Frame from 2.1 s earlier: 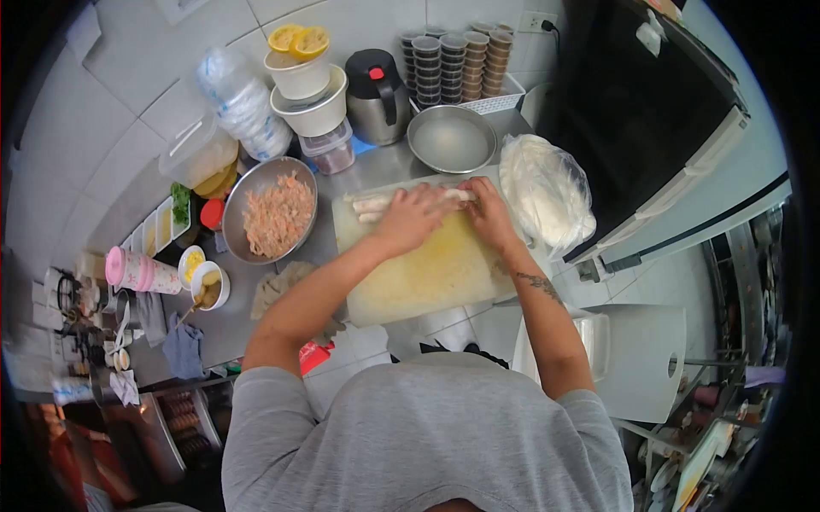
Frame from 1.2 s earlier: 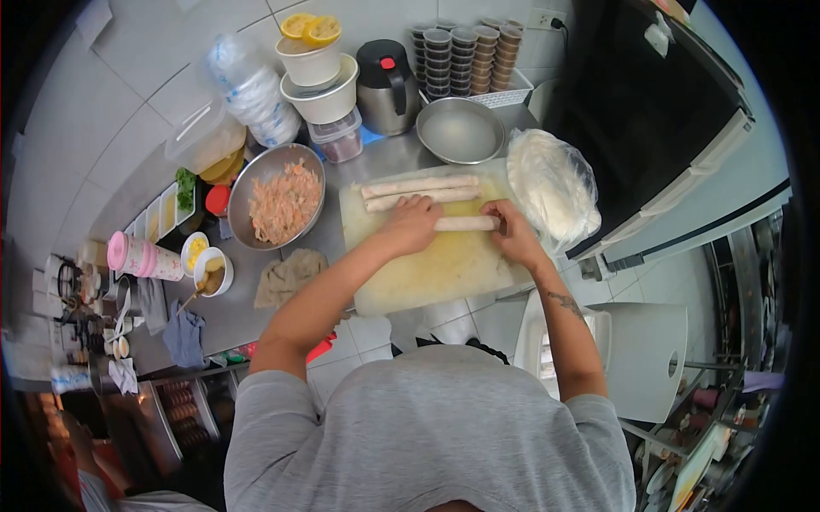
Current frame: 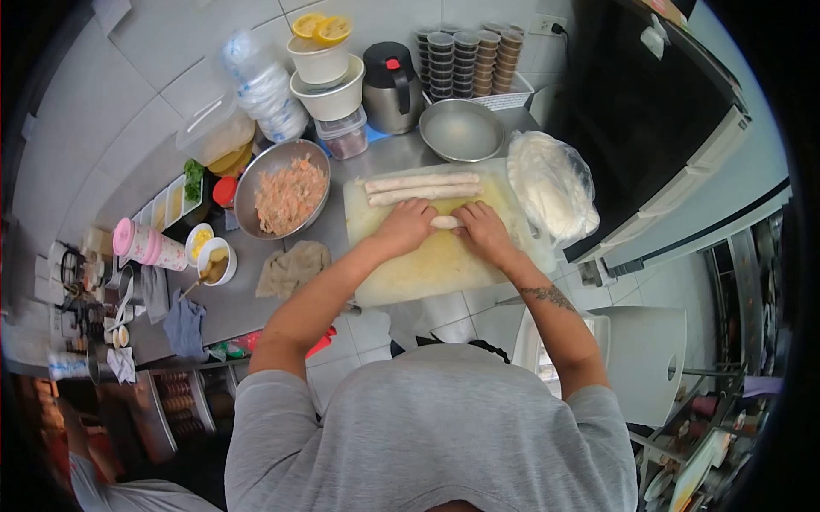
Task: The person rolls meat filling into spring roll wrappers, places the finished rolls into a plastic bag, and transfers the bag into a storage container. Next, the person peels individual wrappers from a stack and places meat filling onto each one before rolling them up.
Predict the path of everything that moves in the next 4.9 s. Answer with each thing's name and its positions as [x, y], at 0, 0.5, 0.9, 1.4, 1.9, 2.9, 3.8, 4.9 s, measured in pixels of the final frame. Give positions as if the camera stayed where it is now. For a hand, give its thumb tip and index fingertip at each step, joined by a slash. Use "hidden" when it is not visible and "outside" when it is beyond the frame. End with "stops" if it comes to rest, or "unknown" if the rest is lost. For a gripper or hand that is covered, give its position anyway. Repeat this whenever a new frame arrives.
long white spring roll: [437, 221] [419, 183] [422, 182] [418, 184] [417, 186] [424, 186] stops
beige cloth: [292, 269] [292, 269] [292, 269] [292, 269] [292, 269] [329, 265] [305, 258] [305, 258]
clear plastic bag: hidden hidden hidden hidden hidden hidden [405, 324] [470, 286]
left hand: [435, 234]/[432, 218] [413, 193]/[416, 178] [379, 197]/[389, 178] [360, 193]/[355, 171] [351, 204]/[354, 178] [318, 278]/[319, 252] [376, 337]/[387, 322] [489, 229]/[494, 210]
right hand: [457, 233]/[455, 217] [441, 196]/[430, 172] [418, 198]/[414, 173] [474, 182]/[478, 167] [450, 191]/[454, 170] [358, 257]/[344, 260] [420, 324]/[426, 328] [520, 298]/[509, 288]

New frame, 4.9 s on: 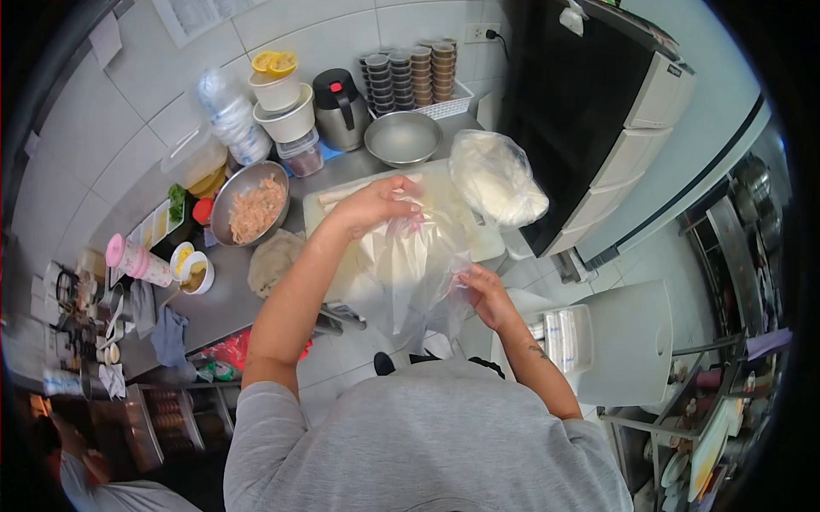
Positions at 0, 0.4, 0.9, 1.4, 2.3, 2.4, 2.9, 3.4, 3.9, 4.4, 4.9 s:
clear plastic bag: [410, 266] [414, 257] [364, 210] [368, 198] [392, 234] [393, 232] [394, 219] [387, 193] [384, 197] [382, 201] [388, 214]
left hand: [416, 209]/[422, 194] [400, 193]/[400, 193] [349, 109]/[351, 109] [383, 248]/[399, 237] [352, 165]/[350, 159] [355, 163]/[356, 159] [347, 144]/[348, 143] [344, 121]/[345, 120] [348, 122]/[351, 121] [357, 145]/[365, 140] [354, 185]/[357, 173]
right hand: [464, 275]/[453, 269] [470, 256]/[455, 247] [432, 233]/[436, 219] [431, 139]/[427, 137] [436, 168]/[417, 157] [438, 168]/[419, 155] [436, 153]/[425, 122] [402, 225]/[393, 210] [390, 230]/[386, 211] [376, 196]/[379, 193] [401, 216]/[395, 215]

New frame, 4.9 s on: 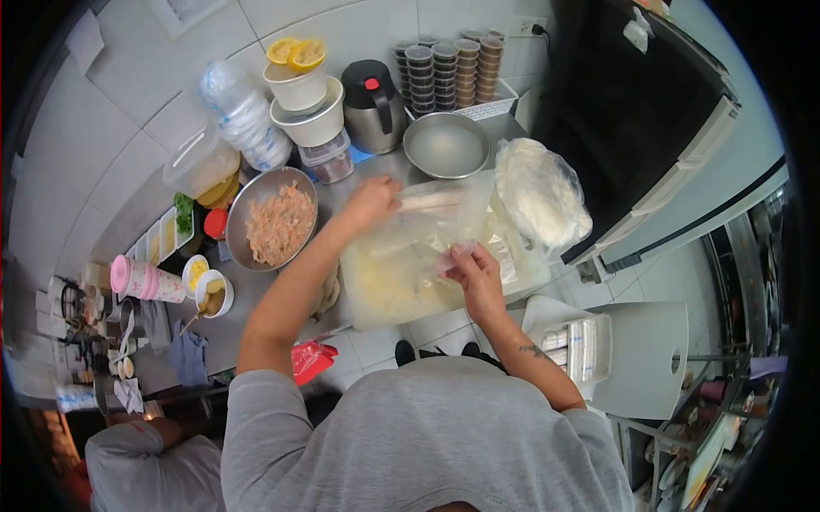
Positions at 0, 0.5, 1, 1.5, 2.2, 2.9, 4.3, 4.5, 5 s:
long white spring roll: [413, 200] [417, 205] [400, 190] [286, 188] [461, 269] [465, 272] [450, 278] [456, 277] [459, 276]
clear plastic bag: [436, 241] [441, 247] [438, 243] [427, 227] [432, 220] [432, 220] [432, 220] [432, 219] [433, 211]
left hand: [393, 200]/[396, 187] [402, 222]/[404, 200] [373, 187]/[378, 173] [247, 170]/[253, 154] [420, 280]/[420, 262] [426, 284]/[431, 262] [398, 288]/[401, 271] [400, 291]/[401, 275] [404, 275]/[402, 268]
right hand: [455, 250]/[447, 248] [451, 259]/[445, 253] [447, 215]/[436, 212] [438, 137]/[409, 156] [490, 269]/[477, 251] [499, 269]/[482, 250] [500, 268]/[478, 255] [507, 268]/[482, 242] [496, 289]/[484, 251]

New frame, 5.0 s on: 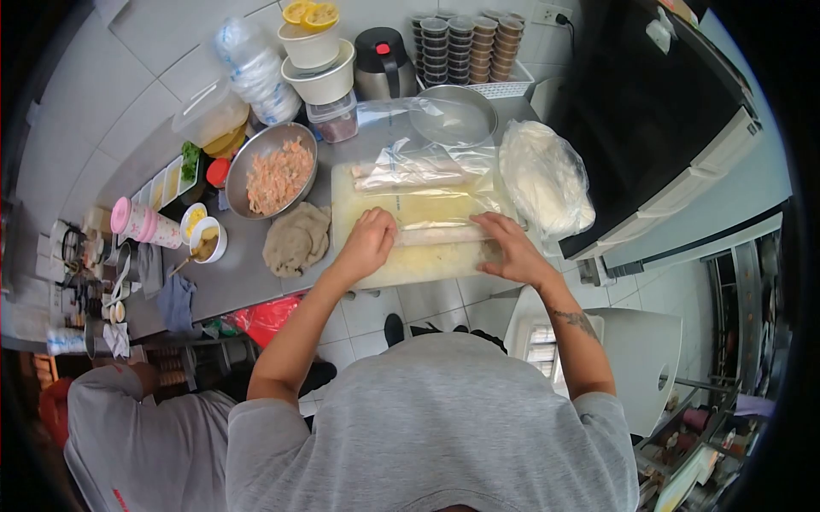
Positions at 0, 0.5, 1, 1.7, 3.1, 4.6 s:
long white spring roll: [441, 236] [439, 248] [441, 253] [433, 245] [429, 238] [438, 243]
long white spring roll: [409, 166] [409, 166] [409, 166] [409, 166] [409, 166] [436, 162]
clear plastic bag: [429, 177] [425, 186] [428, 196] [430, 200] [429, 197] [435, 199]
left hand: [392, 236]/[391, 229] [395, 255]/[394, 249] [396, 247]/[390, 242] [374, 229]/[378, 219] [375, 149]/[385, 146] [405, 156]/[412, 140]
right hand: [484, 262]/[475, 222] [484, 246]/[482, 237] [495, 234]/[486, 224] [469, 266]/[463, 241] [431, 263]/[433, 228] [482, 190]/[464, 173]

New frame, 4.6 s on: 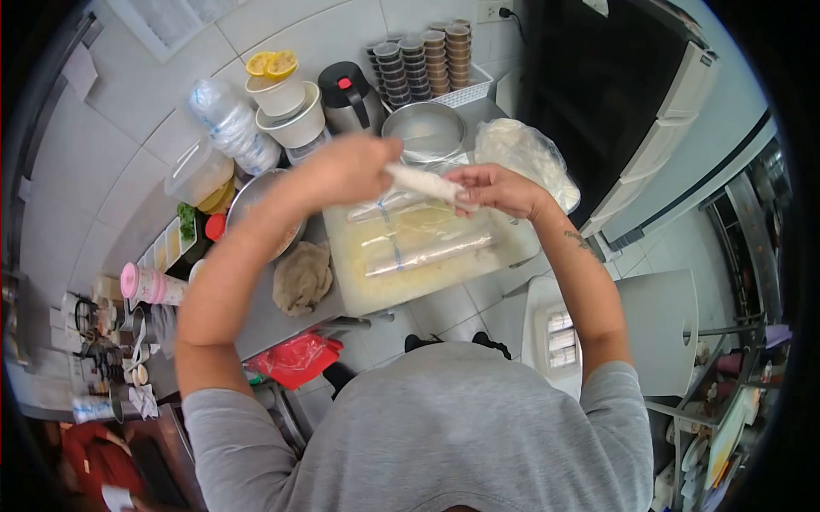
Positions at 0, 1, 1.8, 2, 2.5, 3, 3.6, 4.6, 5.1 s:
long white spring roll: [429, 255] [429, 255] [431, 256] [432, 259] [431, 259] [428, 249] [421, 235] [429, 266] [426, 266]
long white spring roll: [413, 179] [430, 240] [428, 242] [429, 246] [430, 245] [428, 245] [421, 229] [429, 259] [424, 258]
clear plastic bag: [420, 220] [420, 220] [415, 205] [415, 208] [415, 209] [415, 203] [411, 195] [418, 219] [419, 224]
left hand: [381, 180]/[385, 163] [412, 255]/[412, 236] [402, 232]/[415, 209] [400, 233]/[415, 208] [409, 278]/[413, 248] [404, 266]/[410, 246] [398, 232]/[415, 221] [415, 283]/[412, 256] [382, 188]/[388, 180]
right hand: [459, 194]/[441, 184] [467, 235]/[459, 225] [417, 273]/[416, 240] [418, 275]/[417, 245] [454, 266]/[449, 232] [452, 249]/[453, 235] [426, 245]/[431, 218] [436, 279]/[433, 245] [424, 241]/[421, 219]

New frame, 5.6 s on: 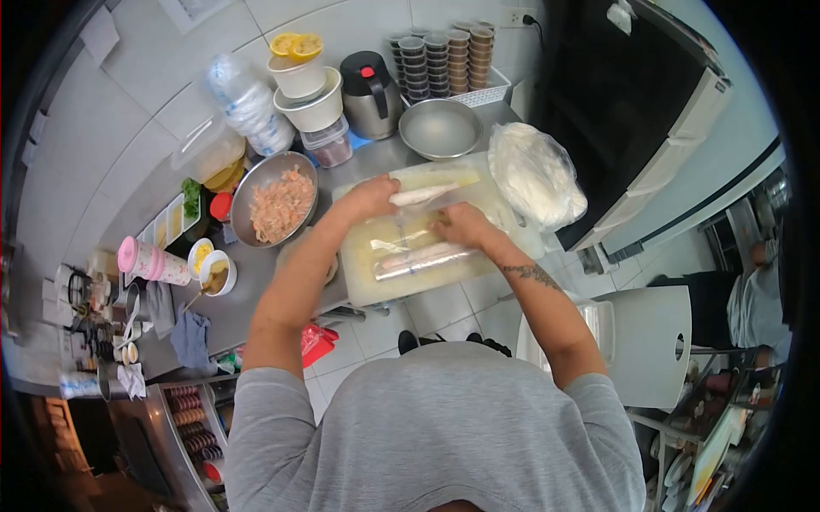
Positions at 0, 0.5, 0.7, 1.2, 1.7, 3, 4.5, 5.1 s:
long white spring roll: [432, 261] [432, 261] [432, 261] [432, 261] [432, 261] [432, 236] [432, 191] [518, 283]
long white spring roll: [432, 253] [432, 253] [432, 253] [432, 253] [432, 253] [432, 232] [432, 186] [516, 278]
long white spring roll: [410, 197] [328, 179] [406, 193] [439, 232] [429, 239] [434, 229] [430, 181] [533, 277]
clear plastic bag: [430, 230] [425, 223] [434, 221] [434, 221] [433, 219] [436, 209] [431, 186] [531, 283]
left hand: [392, 212]/[393, 194] [312, 174]/[315, 158] [386, 203]/[385, 188] [421, 246]/[424, 233] [413, 217]/[425, 193] [418, 249]/[417, 222] [421, 194]/[422, 181] [504, 290]/[505, 253]
right hand: [433, 229]/[437, 217] [424, 173]/[416, 179] [436, 188]/[422, 194] [467, 228]/[462, 223] [430, 246]/[427, 236] [446, 229]/[457, 226] [430, 218]/[436, 206] [521, 279]/[511, 270]

